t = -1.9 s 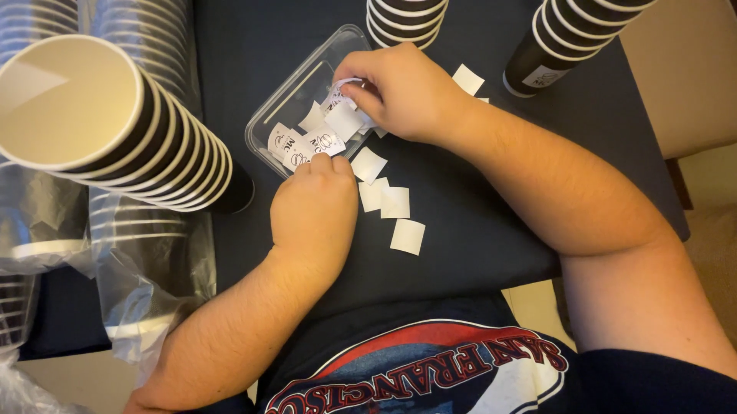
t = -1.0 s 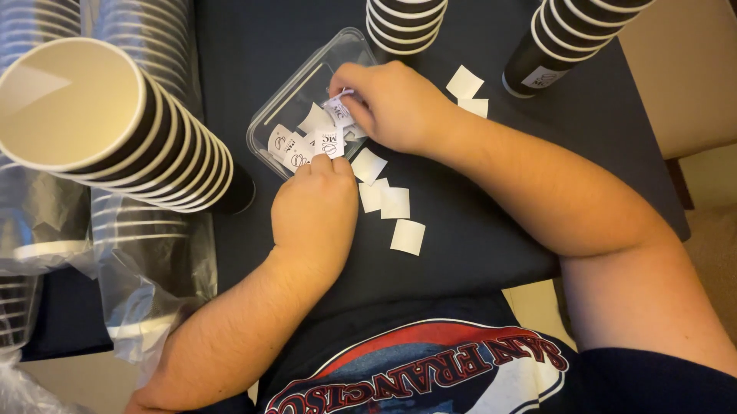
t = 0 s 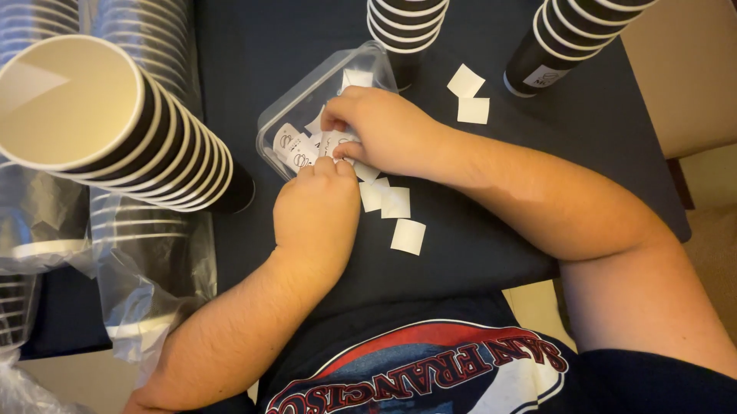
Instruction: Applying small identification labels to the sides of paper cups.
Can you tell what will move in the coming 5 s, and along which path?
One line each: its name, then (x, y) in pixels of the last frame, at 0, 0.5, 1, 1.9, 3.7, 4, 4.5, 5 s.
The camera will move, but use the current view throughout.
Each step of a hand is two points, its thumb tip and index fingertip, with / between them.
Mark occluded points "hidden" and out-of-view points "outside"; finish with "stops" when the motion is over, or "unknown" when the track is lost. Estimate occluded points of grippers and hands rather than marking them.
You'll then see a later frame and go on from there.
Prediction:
clear plastic container: (322, 106) (317, 105) (318, 101) (299, 87) (293, 81) stops
stack of black paper cups: (129, 132) (129, 132) (129, 132) (129, 132) (129, 132) (129, 132) (108, 151) (296, 239)
bunch of white printed labels: (334, 143) (325, 128) (296, 150) (389, 99) (456, 152) (447, 152) stops
left hand: (338, 180)/(332, 180) (328, 188)/(338, 190) (330, 187)/(340, 189) (313, 157)/(320, 156) unknown
right hand: (336, 153)/(330, 129) (331, 125)/(329, 119) (301, 136)/(273, 138) (383, 110)/(374, 100) (461, 152)/(458, 134) (447, 154)/(436, 117) (419, 179)/(412, 151) (396, 314)/(358, 191)

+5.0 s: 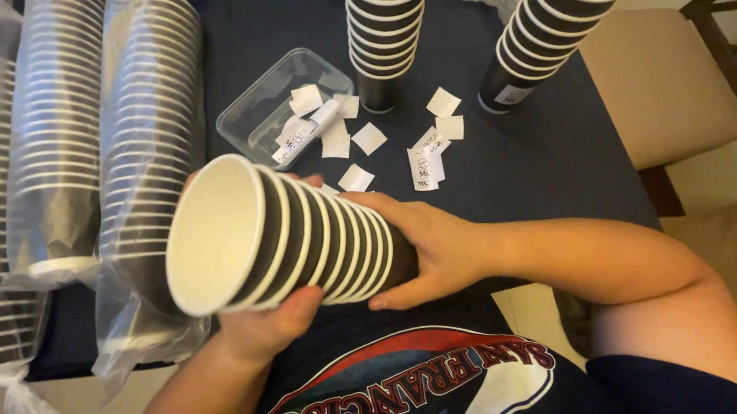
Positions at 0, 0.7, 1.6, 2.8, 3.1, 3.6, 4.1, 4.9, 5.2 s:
stack of black paper cups: (288, 241) (118, 140) (148, 132) stops
single black paper cup: (400, 255) (408, 142) (396, 122) (459, 82) stops
bunch of white backing paper squares: (354, 181) (354, 181) (354, 181) (356, 161) (359, 159) (362, 170) (366, 164) (364, 153) (365, 146)
left hand: (319, 282)/(224, 174) (175, 141)/(8, 144) (283, 199)/(256, 178) (373, 187)/(351, 156) (348, 169)/(342, 161) (336, 156)/(332, 158) (340, 153)/(338, 151) (360, 173)/(347, 168) (336, 160)/(343, 161)
right hand: (378, 305)/(340, 196) (386, 184)/(411, 92) (382, 159)/(406, 83) (439, 108)/(477, 43) (440, 108)/(483, 43) (441, 106)/(479, 48) stops

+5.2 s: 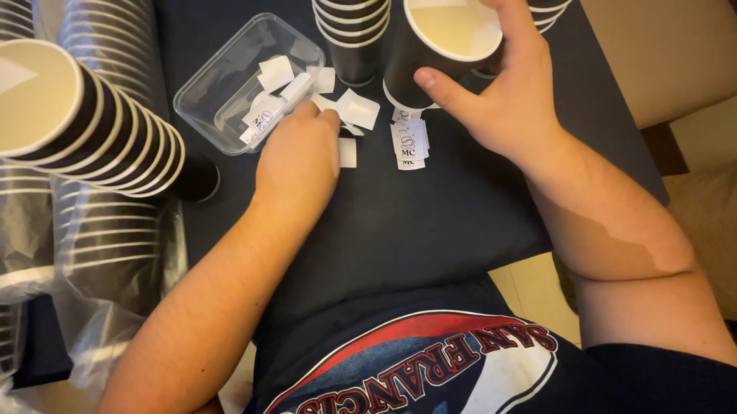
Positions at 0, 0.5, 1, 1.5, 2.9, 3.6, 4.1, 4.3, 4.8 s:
single black paper cup: (443, 43) (439, 44) (360, 135) (353, 126) (343, 124) stops
bunch of white backing paper squares: (344, 127) (342, 121) (292, 116) stops
left hand: (314, 143)/(323, 143) (361, 167)/(343, 159) (373, 188)/(338, 97) (361, 174)/(314, 88) (378, 217)/(375, 206) (361, 205)/(364, 196) (364, 205)/(366, 202) stops
right hand: (421, 71)/(462, 4) (418, 76)/(452, 3) (374, 193)/(380, 66) (415, 163)/(412, 148) (386, 203)/(378, 199) (379, 206)/(371, 200) (383, 205)/(374, 204) stops

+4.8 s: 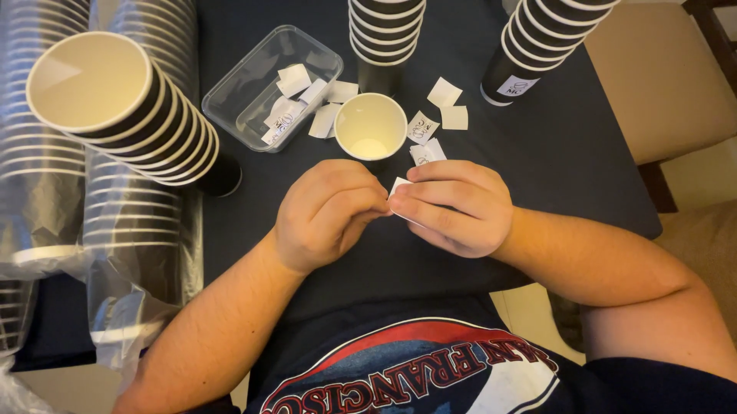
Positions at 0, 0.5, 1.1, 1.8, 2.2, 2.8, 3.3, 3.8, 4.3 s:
white MC logo label: (400, 191) (401, 191) (396, 195) (401, 194) (399, 195) (397, 200) (396, 200) (395, 195) (404, 212)
right hand: (405, 204)/(393, 203) (406, 209)/(394, 206) (404, 207)/(394, 207) (408, 211)/(395, 206) (407, 210)/(395, 207) (405, 211)/(395, 207) (404, 209)/(397, 203) (404, 205)/(397, 198) (429, 215)/(396, 195)

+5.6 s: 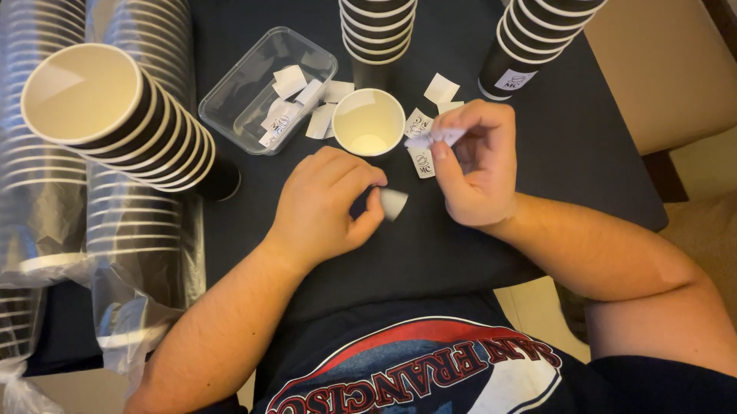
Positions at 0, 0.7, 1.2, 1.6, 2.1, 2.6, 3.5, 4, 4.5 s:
single black paper cup: (368, 125) (368, 134) (360, 148) (364, 168) (367, 170) (367, 166) (365, 158) (385, 177) (383, 179)
white MC logo label: (434, 138) (411, 163) (431, 186) (398, 200) (393, 199) (389, 196) (396, 185) (405, 206) (404, 202)
white backing paper square: (393, 204) (378, 203) stops
left hand: (375, 183)/(380, 181) (385, 173)/(335, 106) (349, 157)/(342, 105) (352, 157)/(350, 120) (379, 174)/(357, 124) (385, 182)/(349, 121) (385, 181)/(345, 117) (388, 196)/(372, 129) (377, 191)/(370, 125)
right hand: (439, 146)/(457, 128) (414, 162)/(404, 159) (440, 184)/(421, 186) (405, 196)/(400, 144) (398, 193)/(431, 157) (392, 192)/(429, 162) (372, 202)/(419, 171) (400, 197)/(435, 161) (399, 213)/(440, 156)

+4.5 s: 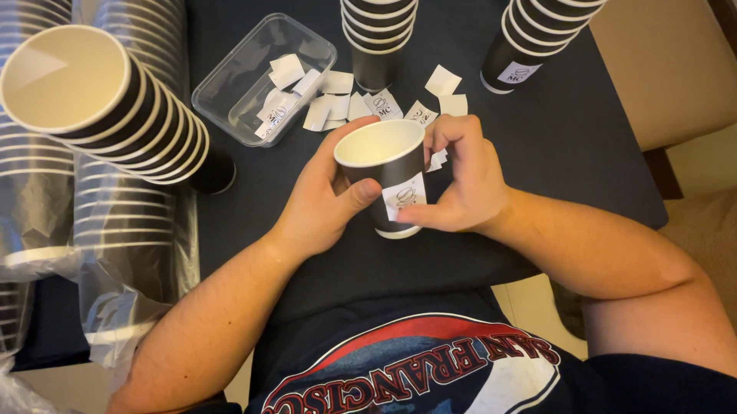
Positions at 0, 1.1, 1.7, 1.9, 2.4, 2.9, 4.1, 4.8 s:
single black paper cup: (386, 175) (361, 155) (359, 156) (351, 152) (346, 148) (345, 149) (340, 151) (339, 151)
white MC logo label: (405, 198) (394, 175) (395, 177) (385, 171) (384, 167) (383, 172) (378, 184) (379, 193)
left hand: (378, 186)/(371, 117) (390, 205)/(343, 106) (390, 176)/(333, 108) (386, 173)/(326, 103) (381, 171)/(314, 97) (375, 154)/(315, 95) (358, 146)/(328, 107) (354, 146)/(327, 110)
right hand: (400, 209)/(443, 151) (410, 150)/(412, 151) (421, 165)/(417, 168) (417, 165)/(417, 146) (400, 160)/(399, 157) (402, 172)/(402, 170) (404, 199)/(402, 192) (404, 212)/(403, 202)

